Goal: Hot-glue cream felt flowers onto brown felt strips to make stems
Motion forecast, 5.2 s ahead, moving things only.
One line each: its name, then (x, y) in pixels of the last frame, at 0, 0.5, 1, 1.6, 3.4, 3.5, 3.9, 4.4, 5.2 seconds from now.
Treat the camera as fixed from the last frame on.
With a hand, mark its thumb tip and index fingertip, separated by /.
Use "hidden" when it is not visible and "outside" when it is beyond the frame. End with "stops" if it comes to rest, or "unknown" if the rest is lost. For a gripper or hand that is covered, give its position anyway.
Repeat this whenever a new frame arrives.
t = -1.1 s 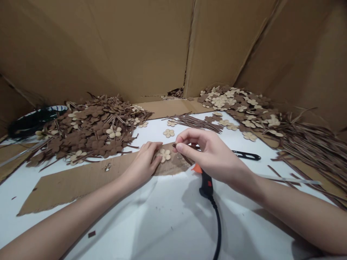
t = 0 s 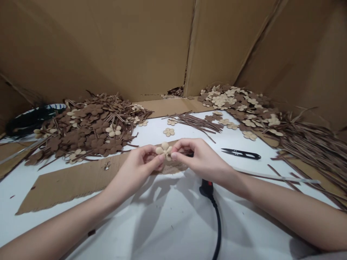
brown felt strip: (180, 152) (180, 153) (179, 154) (178, 153) (176, 147) (175, 148) (173, 153) (169, 149) (157, 154)
cream felt flower: (164, 151) (165, 152) (166, 153) (162, 153) (165, 149) (164, 150) (161, 151) (156, 152) (144, 145)
right hand: (173, 154)/(171, 159) (173, 154)/(171, 159) (171, 155)/(171, 158) (169, 156)/(172, 160) (171, 149)/(176, 150) (170, 150)/(175, 150) (168, 158)/(173, 154) (170, 153)/(176, 146) (181, 156)/(181, 145)

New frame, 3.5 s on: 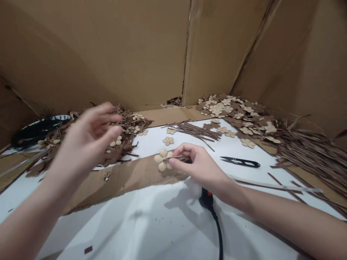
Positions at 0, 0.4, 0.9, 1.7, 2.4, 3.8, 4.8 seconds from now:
brown felt strip: (173, 158) (172, 163) (168, 159) (157, 164) (159, 162) (152, 146) (164, 160)
cream felt flower: (164, 160) (160, 161) (156, 162) (144, 155) (150, 158) (142, 146) (156, 157)
black and orange hot glue gun: (206, 194) (206, 194) (206, 194) (206, 194) (206, 194) (193, 155) (213, 156)
right hand: (169, 160)/(174, 160) (167, 168)/(172, 164) (169, 163)/(175, 156) (180, 166)/(180, 155) (200, 189)/(193, 170) (198, 170)/(206, 162) (212, 170)/(211, 166)

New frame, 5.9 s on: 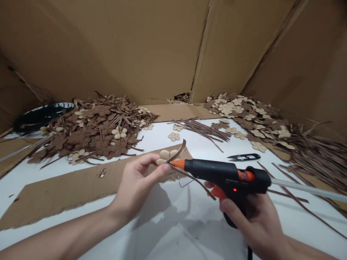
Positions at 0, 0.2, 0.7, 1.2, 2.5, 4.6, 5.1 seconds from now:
brown felt strip: (178, 162) (177, 162) (178, 161) (176, 157) (190, 180) (63, 73) hidden
cream felt flower: (167, 158) (167, 158) (170, 159) (165, 156) (177, 179) (53, 76) hidden
black and orange hot glue gun: (230, 181) (230, 182) (229, 191) (249, 169) (227, 160) hidden (229, 162)
left hand: (170, 164)/(168, 169) (170, 165)/(168, 169) (171, 165)/(167, 170) (167, 160)/(163, 170) (181, 181)/(170, 189) (43, 84)/(54, 80) (11, 84)/(28, 107)
right hand: (218, 195)/(219, 182) (219, 196)/(219, 185) (222, 201)/(221, 188) (229, 184)/(228, 181) (208, 177)/(213, 167) unknown

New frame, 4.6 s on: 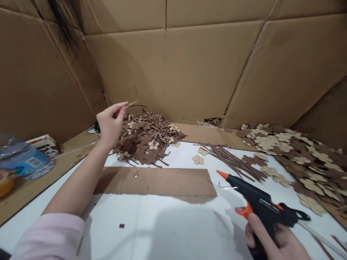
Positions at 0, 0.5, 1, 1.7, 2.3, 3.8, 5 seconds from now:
black and orange hot glue gun: hidden (256, 206) (249, 197) (261, 195) (256, 196) (242, 209) (236, 212)
cream felt flower: (198, 159) (198, 159) (198, 159) (198, 159) (200, 161) (193, 190) (196, 191)
left hand: (126, 110)/(129, 106) (115, 110)/(117, 123) (178, 161)/(170, 166) (200, 153)/(196, 152) (198, 160)/(195, 157) (185, 190)/(191, 183) (188, 189)/(193, 183)

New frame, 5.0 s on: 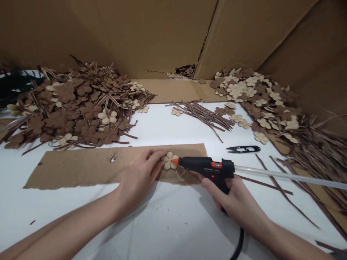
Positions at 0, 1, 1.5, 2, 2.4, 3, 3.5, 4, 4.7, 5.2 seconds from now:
black and orange hot glue gun: (210, 170) (209, 171) (210, 172) (210, 172) (210, 171) (204, 163) (213, 166) (222, 160) (213, 162) (218, 166)
cream felt flower: (170, 160) (171, 161) (173, 161) (173, 161) (174, 161) (174, 162) (173, 162) (173, 162) (169, 158) (164, 166)
left hand: (162, 161)/(166, 154) (164, 162)/(168, 157) (167, 165)/(172, 154) (168, 164)/(173, 155) (169, 164)/(173, 155) (170, 164)/(174, 158) (169, 163)/(173, 156) (163, 160)/(168, 155) (159, 160)/(159, 159) (155, 162)/(154, 157)
right hand: (200, 177)/(200, 183) (200, 177)/(198, 181) (200, 180)/(204, 193) (205, 182)/(204, 193) (207, 182)/(202, 188) (200, 171)/(210, 184) (206, 172)/(220, 182) (211, 160)/(209, 173) (203, 168)/(224, 187) (213, 121)/(214, 124)

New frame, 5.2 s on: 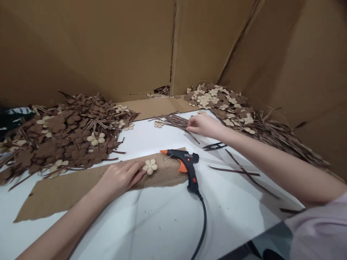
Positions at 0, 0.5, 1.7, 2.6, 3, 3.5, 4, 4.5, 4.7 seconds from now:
brown felt strip: hidden hidden (126, 170) (131, 185) (138, 177) (146, 163) (147, 164) (135, 193) (133, 194)
left hand: (143, 171)/(143, 168) (143, 173)/(146, 165) (124, 165)/(134, 167) (133, 169)/(132, 171) (138, 173)/(136, 172) (141, 176)/(139, 176) (139, 174)/(138, 180) (131, 177)/(132, 172) (130, 177)/(135, 174)
right hand: (188, 129)/(190, 131) (168, 117)/(168, 112) (147, 158)/(147, 163) (128, 182)/(135, 178) (135, 163)/(139, 174) (145, 147)/(148, 160) (146, 150)/(147, 166) (137, 175)/(137, 193) (138, 177)/(143, 196)

